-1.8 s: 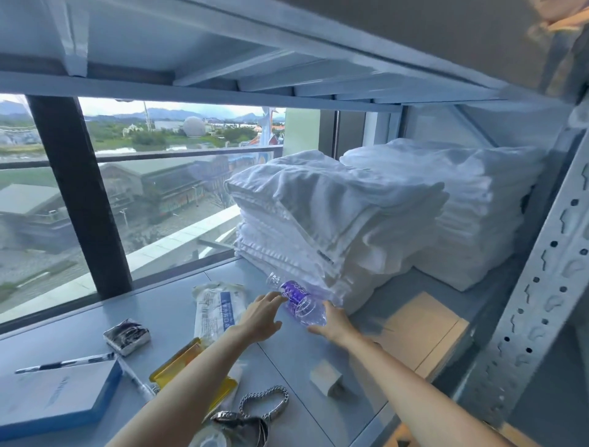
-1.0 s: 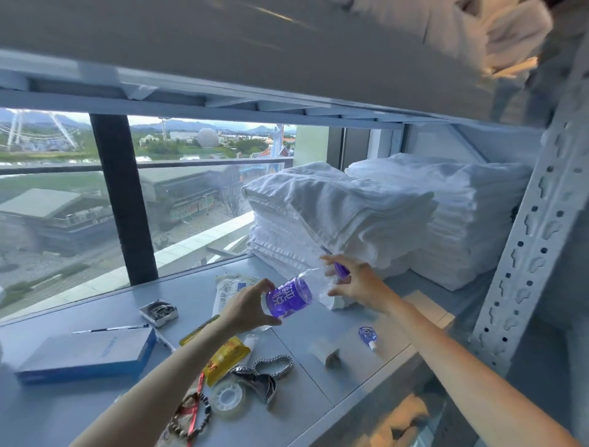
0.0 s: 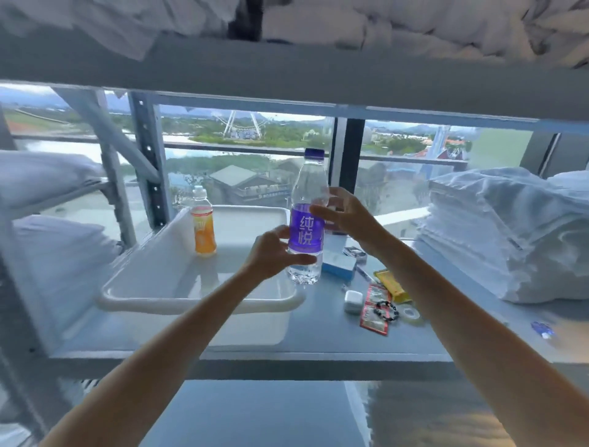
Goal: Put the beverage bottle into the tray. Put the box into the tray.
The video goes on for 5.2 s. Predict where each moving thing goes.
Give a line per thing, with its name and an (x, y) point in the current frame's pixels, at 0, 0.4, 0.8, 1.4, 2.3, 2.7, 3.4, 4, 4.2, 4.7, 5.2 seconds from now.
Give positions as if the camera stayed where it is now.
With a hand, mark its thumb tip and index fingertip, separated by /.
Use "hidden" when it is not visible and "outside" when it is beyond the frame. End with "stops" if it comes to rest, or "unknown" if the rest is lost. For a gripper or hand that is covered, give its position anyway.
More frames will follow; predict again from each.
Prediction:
clear water bottle with purple label: (308, 219) (215, 236) (222, 243) (217, 226) (217, 220) stops
blue and white flat box: (339, 261) (339, 261) (339, 261) (339, 261) (339, 261) (339, 261) (321, 255) (260, 216) (242, 244) (241, 261) (238, 253)
left hand: (313, 262)/(301, 238) (214, 262)/(211, 247) (195, 251)/(191, 246) (172, 245)/(172, 232) (222, 240)/(226, 226) (297, 250)/(301, 253) (296, 249)/(303, 248) (220, 228)/(218, 204) (210, 249)/(211, 224) (222, 277)/(228, 266) (211, 260)/(233, 255)
right hand: (311, 209)/(318, 193) (203, 225)/(223, 215) (211, 237)/(230, 226) (210, 219)/(225, 207) (279, 214)/(281, 203) (336, 261)/(340, 253) (333, 267)/(339, 246) (282, 227)/(284, 203) (262, 245)/(260, 225) (267, 242)/(257, 247) (269, 257)/(267, 261)

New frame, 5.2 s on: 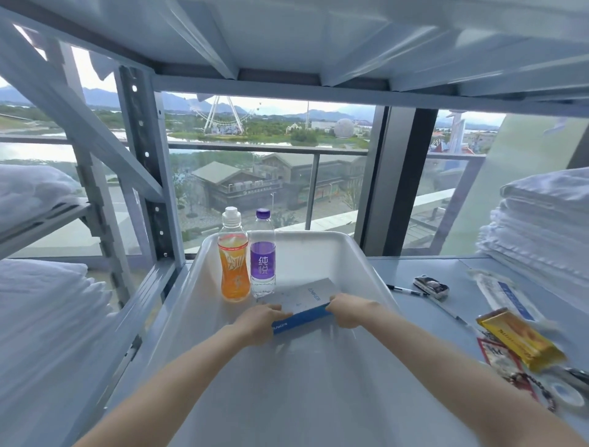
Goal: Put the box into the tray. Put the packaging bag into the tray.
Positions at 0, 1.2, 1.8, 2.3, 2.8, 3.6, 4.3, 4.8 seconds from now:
blue and white flat box: (299, 305) (328, 304) (342, 322) stops
white packaging bag with blue stripe: (511, 300) (511, 300) (511, 300) (512, 298) (504, 301) (511, 275) (349, 259) (321, 296)
left hand: (265, 323)/(292, 311) (310, 307)/(310, 273) (485, 324)/(481, 293) (471, 328)/(473, 307) (458, 323)/(463, 309) (469, 312)/(472, 288) (372, 289)/(347, 263) (336, 333)/(319, 300)
right hand: (345, 312)/(339, 314) (347, 321)/(345, 307) (536, 313)/(526, 304) (532, 313)/(541, 308) (519, 310)/(533, 308) (534, 296)/(527, 273) (386, 298)/(375, 264) (354, 335)/(346, 313)

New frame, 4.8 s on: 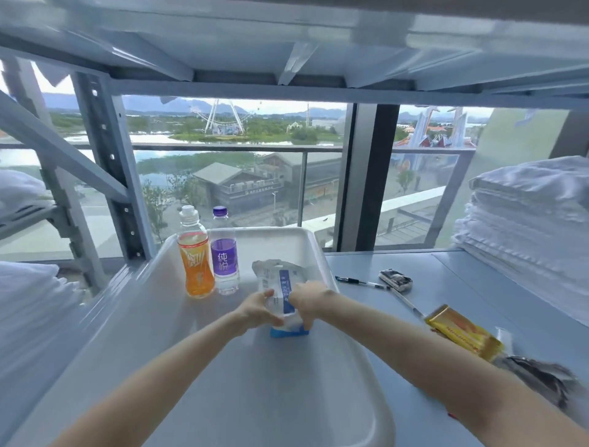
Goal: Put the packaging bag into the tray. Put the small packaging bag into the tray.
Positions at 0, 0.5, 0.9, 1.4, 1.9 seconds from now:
left hand: (286, 324)/(276, 293) (287, 324)/(278, 292) (331, 276)/(331, 252) (449, 342)/(454, 320) (446, 350)/(442, 345)
right hand: (302, 326)/(299, 305) (307, 289)/(301, 291) (402, 296)/(392, 280) (518, 362)/(506, 342) (497, 377)/(480, 363)

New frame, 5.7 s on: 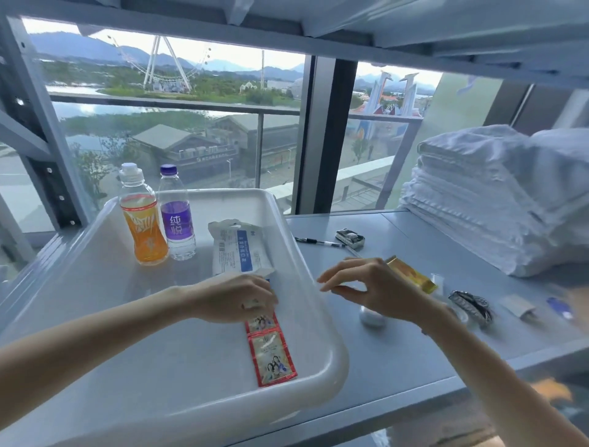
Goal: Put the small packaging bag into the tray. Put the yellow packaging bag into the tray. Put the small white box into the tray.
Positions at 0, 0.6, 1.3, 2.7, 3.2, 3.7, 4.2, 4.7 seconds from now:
yellow snack packet: (411, 275) (414, 278) (371, 229) (150, 274) (164, 272) stops
small white rounded case: (372, 317) (372, 317) (372, 317) (372, 317) (372, 317) (374, 313) (367, 267) (244, 262)
left hand: (269, 308)/(275, 311) (366, 273)/(369, 274) (344, 232)/(330, 231) (108, 309)/(112, 306) (299, 251)/(303, 242) (346, 268)/(350, 265) (352, 257)/(352, 248) (238, 267)/(231, 260)
right hand: (332, 294)/(322, 292) (425, 287)/(426, 279) (384, 256)/(378, 229) (168, 280)/(156, 259) (348, 250)/(341, 247) (380, 324)/(363, 301) (374, 284)/(361, 253) (250, 282)/(231, 252)

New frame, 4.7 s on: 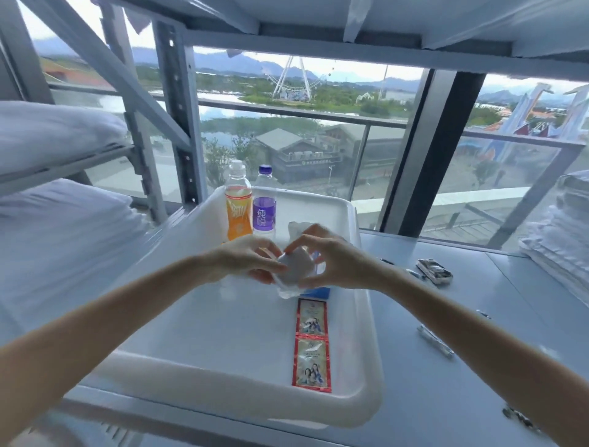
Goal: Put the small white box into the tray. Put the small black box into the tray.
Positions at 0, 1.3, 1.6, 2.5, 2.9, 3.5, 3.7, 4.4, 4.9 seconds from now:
small white rounded case: (295, 266) (272, 251) stops
small black box with white sides: (434, 271) (434, 271) (434, 271) (434, 271) (434, 271) (434, 271) (434, 271) (443, 283) (424, 259)
left hand: (288, 269)/(285, 261) (221, 278)/(230, 261) (227, 262)/(235, 245) (445, 314)/(459, 306) (487, 334)/(491, 325) (474, 355)/(474, 350) (455, 344)/(460, 334) (423, 304)/(429, 299) (391, 260)/(396, 256)
right hand: (295, 286)/(285, 254) (274, 250)/(283, 249) (268, 249)/(276, 237) (559, 374)/(540, 358) (570, 367)/(552, 359) (495, 312)/(480, 306) (457, 288)/(443, 278) (461, 296)/(459, 284) (444, 269)/(444, 267)

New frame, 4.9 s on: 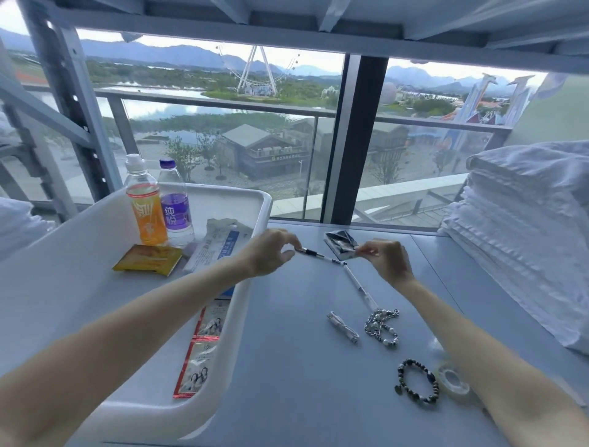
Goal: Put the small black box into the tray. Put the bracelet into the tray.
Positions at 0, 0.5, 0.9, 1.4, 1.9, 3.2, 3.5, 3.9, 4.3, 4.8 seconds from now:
small black box with white sides: (341, 244) (224, 229) (161, 240) (178, 267) (180, 261) hidden hidden (189, 264) stops
dark beaded bracelet: (418, 382) (418, 382) (418, 382) (418, 382) (418, 382) (418, 382) (412, 379) (414, 349) (335, 275) (160, 264)
left hand: (294, 248)/(300, 244) (210, 223)/(202, 225) (140, 232)/(138, 241) (115, 268)/(141, 251) (132, 281)/(147, 261) (415, 354)/(427, 346) (412, 358)/(417, 354) (410, 333)/(409, 328) (327, 261)/(333, 254) (142, 269)/(147, 263)
right hand: (355, 253)/(356, 251) (238, 232)/(238, 230) (162, 253)/(168, 232) (183, 272)/(180, 264) (180, 266)/(194, 257) (514, 394)/(502, 387) (497, 371)/(490, 370) (441, 349)/(439, 341) (332, 288)/(331, 282) (184, 260)/(185, 253)

